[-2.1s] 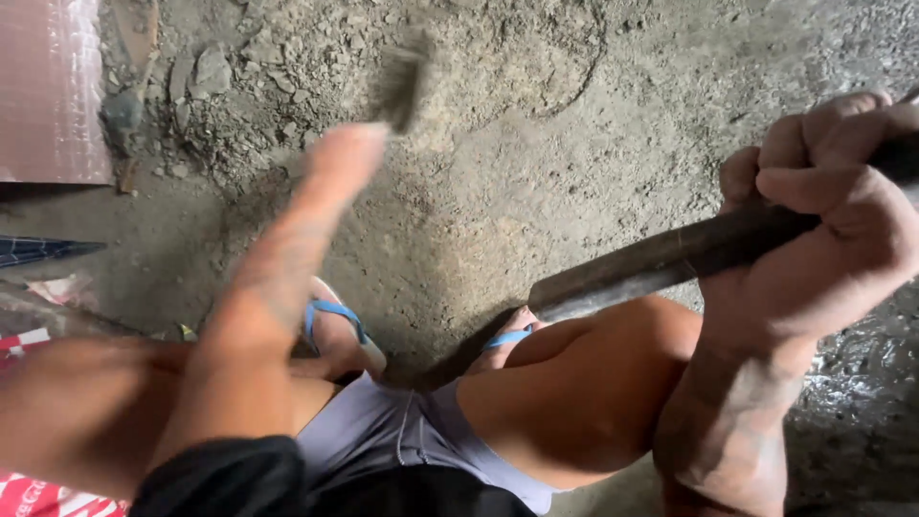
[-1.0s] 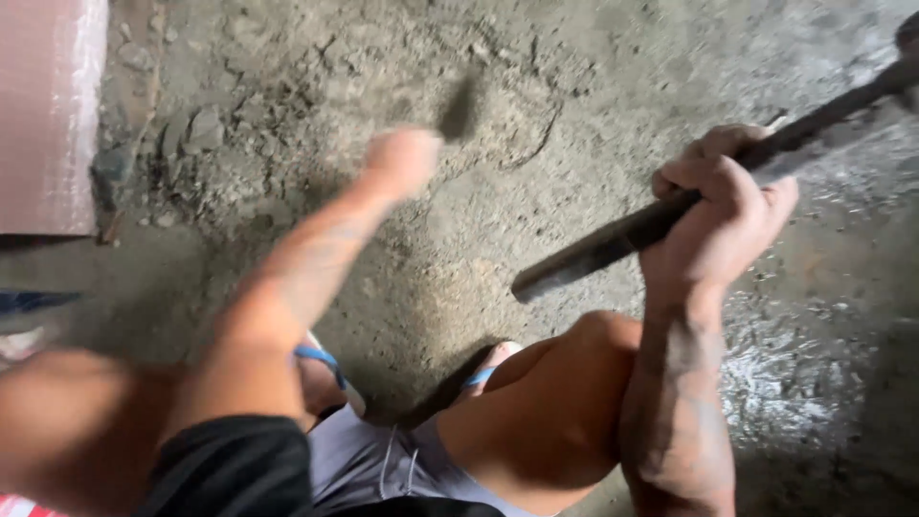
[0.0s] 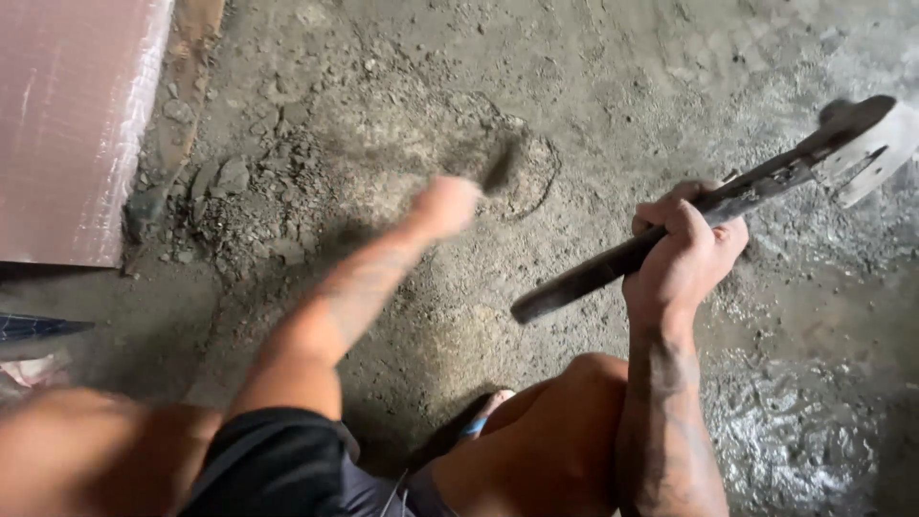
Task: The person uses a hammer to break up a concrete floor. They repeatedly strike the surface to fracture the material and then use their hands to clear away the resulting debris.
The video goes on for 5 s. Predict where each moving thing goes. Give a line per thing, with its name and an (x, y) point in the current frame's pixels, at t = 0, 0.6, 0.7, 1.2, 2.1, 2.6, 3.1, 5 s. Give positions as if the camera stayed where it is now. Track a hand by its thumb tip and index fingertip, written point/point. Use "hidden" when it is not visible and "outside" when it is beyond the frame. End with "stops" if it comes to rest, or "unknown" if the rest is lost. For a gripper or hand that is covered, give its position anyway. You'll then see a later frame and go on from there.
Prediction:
trowel with wooden handle: (498, 172) (482, 167) (537, 193) (382, 164) (486, 158) (313, 103) (266, 143) (526, 307)
metal claw hammer: (725, 204) (703, 200) (688, 196) (687, 237) (666, 185) (664, 175) (641, 184) hidden
long steel nail: (729, 177) (719, 167) (697, 165) (719, 181) hidden hidden hidden hidden
left hand: (455, 205)/(458, 212) (447, 204)/(448, 212) (485, 217)/(482, 221) (367, 203)/(370, 220) (441, 169)/(439, 182) (315, 137)/(319, 146) (269, 175)/(264, 180) (492, 320)/(504, 320)
right hand: (654, 220)/(675, 220) (643, 213)/(668, 214) (627, 216)/(649, 217) (650, 239)/(666, 233) (616, 212)/(618, 199) (610, 206)/(619, 193) (589, 201)/(585, 195) unknown

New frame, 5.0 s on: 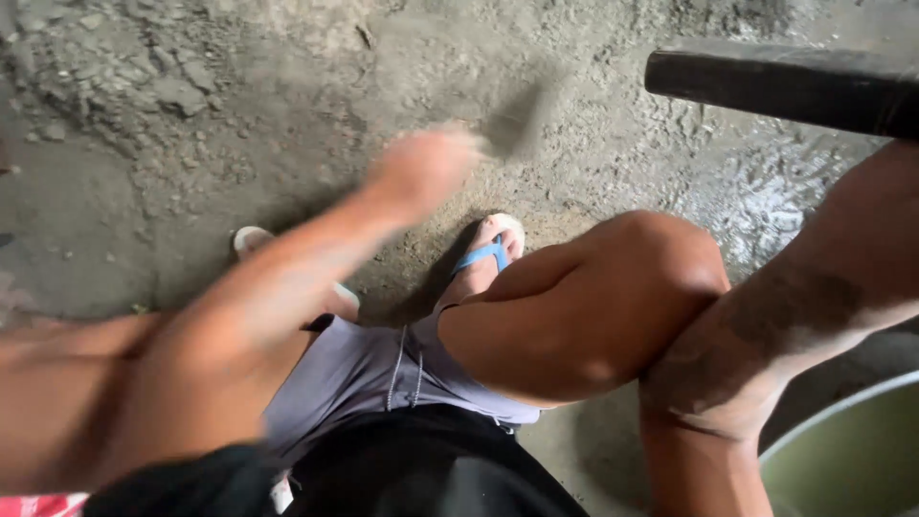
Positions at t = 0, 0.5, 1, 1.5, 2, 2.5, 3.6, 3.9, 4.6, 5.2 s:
trowel with wooden handle: (510, 125) (508, 43) (577, 94) (327, 15) (483, 9) outside outside stops
metal claw hammer: hidden hidden (833, 93) (843, 107) (765, 67) (726, 46) (630, 116) (539, 25) outside outside
left hand: (469, 152)/(485, 147) (452, 85)/(456, 94) (531, 137)/(504, 87) (307, 78)/(331, 100) (434, 51)/(432, 67) (93, 0)/(129, 51) (249, 13)/outside (435, 170)/(475, 124) (318, 60)/(311, 60) (355, 44)/(342, 48)

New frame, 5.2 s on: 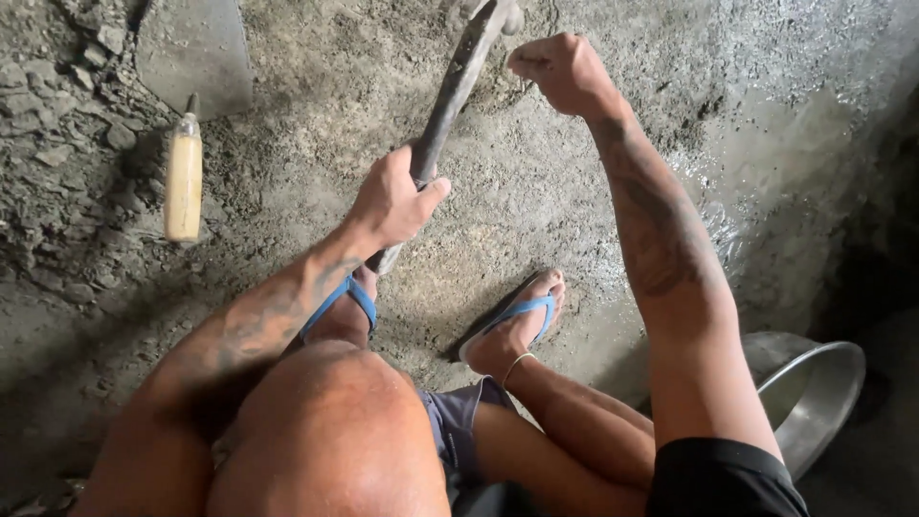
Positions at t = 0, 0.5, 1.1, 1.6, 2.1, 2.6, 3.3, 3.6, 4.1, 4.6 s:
metal claw hammer: (442, 118) (447, 113) (443, 113) (429, 113) (423, 110) (420, 109) (398, 105) (417, 107) (403, 102) (411, 114)
long steel nail: (511, 62) (507, 62) (508, 63) (508, 64) (501, 74) stops
left hand: (447, 182)/(429, 183) (441, 185)/(443, 163) (440, 183)/(431, 181) (428, 183)/(422, 181) (424, 179)/(413, 180) (423, 181)/(419, 180) (414, 178)/(409, 172) (412, 184)/(407, 187) (418, 174)/(413, 170) (422, 190)/(424, 191)
right hand: (513, 60)/(513, 65) (511, 61)/(510, 71) (506, 61)/(507, 69) (508, 61)/(512, 72) (493, 66)/(493, 77) (492, 65)/(493, 81) (493, 71)/(491, 81) (491, 69)/(493, 87) (495, 71)/(497, 86) (493, 71)/(503, 96)

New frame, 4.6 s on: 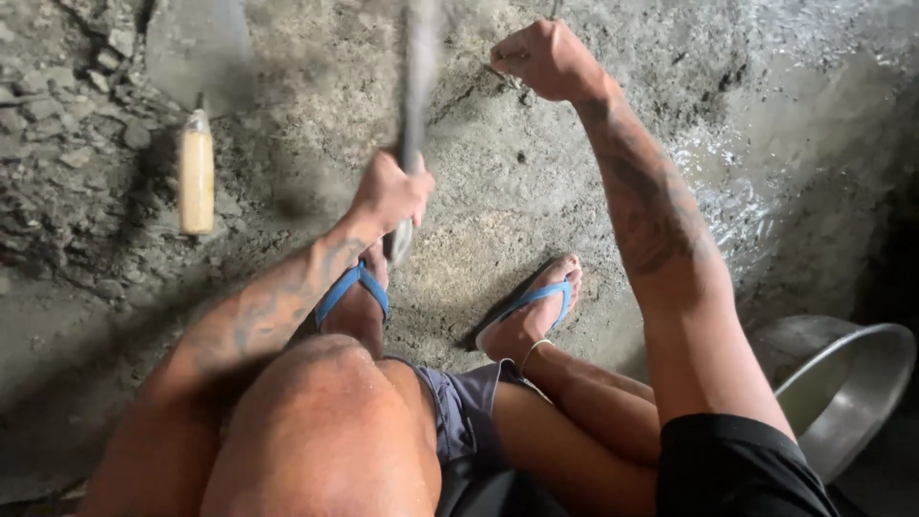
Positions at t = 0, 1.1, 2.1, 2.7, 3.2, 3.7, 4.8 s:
metal claw hammer: (415, 103) (397, 94) (366, 116) (369, 120) (369, 126) (366, 125) (401, 137)
long steel nail: (500, 60) (501, 65) hidden hidden hidden (498, 52) (495, 109)
small concrete chunk: hidden hidden (551, 138) (569, 130) (454, 121) hidden hidden
left hand: (429, 180)/(431, 181) (418, 158)/(414, 155) (386, 188)/(379, 195) (388, 190)/(384, 192) (383, 201)/(377, 205) (384, 196)/(384, 211) (422, 175)/(402, 185)
right hand: (498, 55)/(510, 80) (499, 59)/(501, 68) (464, 77)/(498, 64) (562, 130)/(572, 119) (431, 142)/(455, 128) (495, 57)/(515, 90) (490, 102)/(495, 118)

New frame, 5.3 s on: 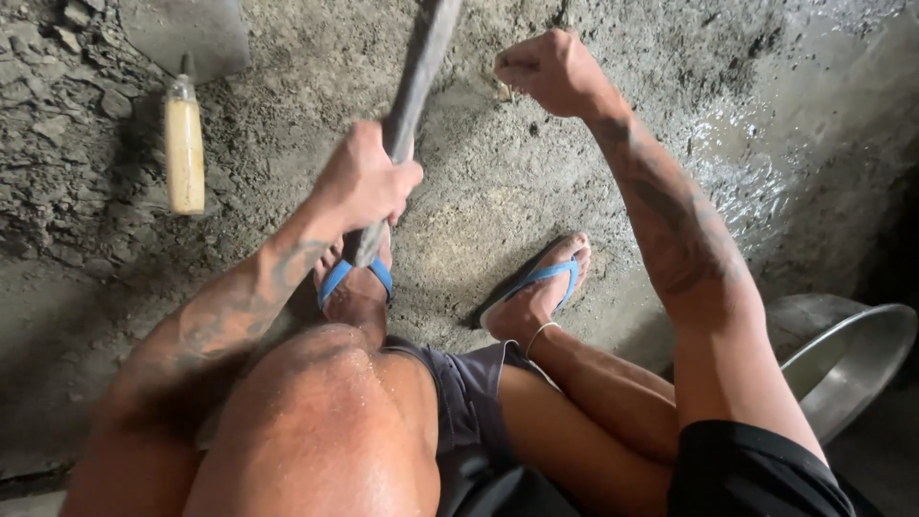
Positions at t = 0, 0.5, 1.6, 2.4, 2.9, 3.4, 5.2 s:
metal claw hammer: (409, 103) (419, 115) (381, 113) (369, 137) (373, 119) (363, 72) (307, 132)
long steel nail: (504, 75) (504, 75) hidden hidden (484, 72) (477, 67) (467, 74)
large flat concrete chunk: hidden hidden (510, 101) (116, 165) outside stops
left hand: (417, 171)/(408, 167) (414, 186)/(407, 187) (383, 187)/(377, 183) (376, 185)/(369, 188) (383, 162)/(368, 168) (380, 102)/(373, 60) (373, 49)/(360, 35)
right hand: (499, 66)/(514, 91) (502, 65)/(507, 86) (507, 118)/(503, 91) (308, 129)/(327, 93) (494, 35)/(492, 55) (494, 33)/(479, 41) (480, 47)/(476, 74)

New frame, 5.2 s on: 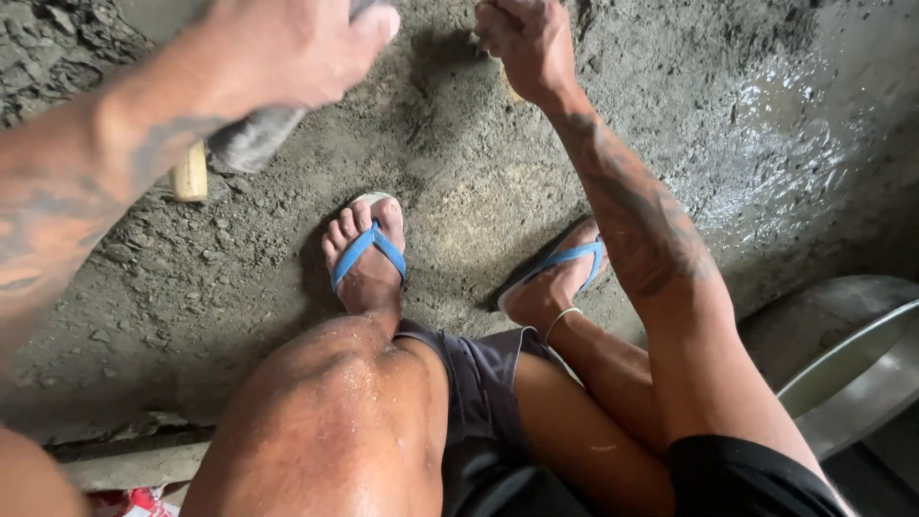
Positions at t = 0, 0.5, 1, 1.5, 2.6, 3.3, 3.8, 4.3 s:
metal claw hammer: (294, 108) (383, 18) (347, 26) (387, 8) (380, 4) (361, 48) (464, 41) (596, 92)
long steel nail: (477, 39) (482, 44) (481, 40) (482, 32) (477, 35) (715, 43) (535, 73) (518, 99)
left hand: (361, 12)/outside (360, 60)/(337, 78) (361, 15)/(342, 34) (364, 62)/(349, 52) (365, 54)/(350, 52) (342, 115)/(332, 118) (440, 118)/(398, 109) (564, 113)/(546, 127)
right hand: (490, 6)/(486, 38) (485, 7)/(482, 38) (482, 8)/(480, 38) (476, 10)/(478, 36) (476, 14)/(477, 42) (725, 13)/(721, 34) (547, 74)/(538, 67) (521, 85)/(515, 90)

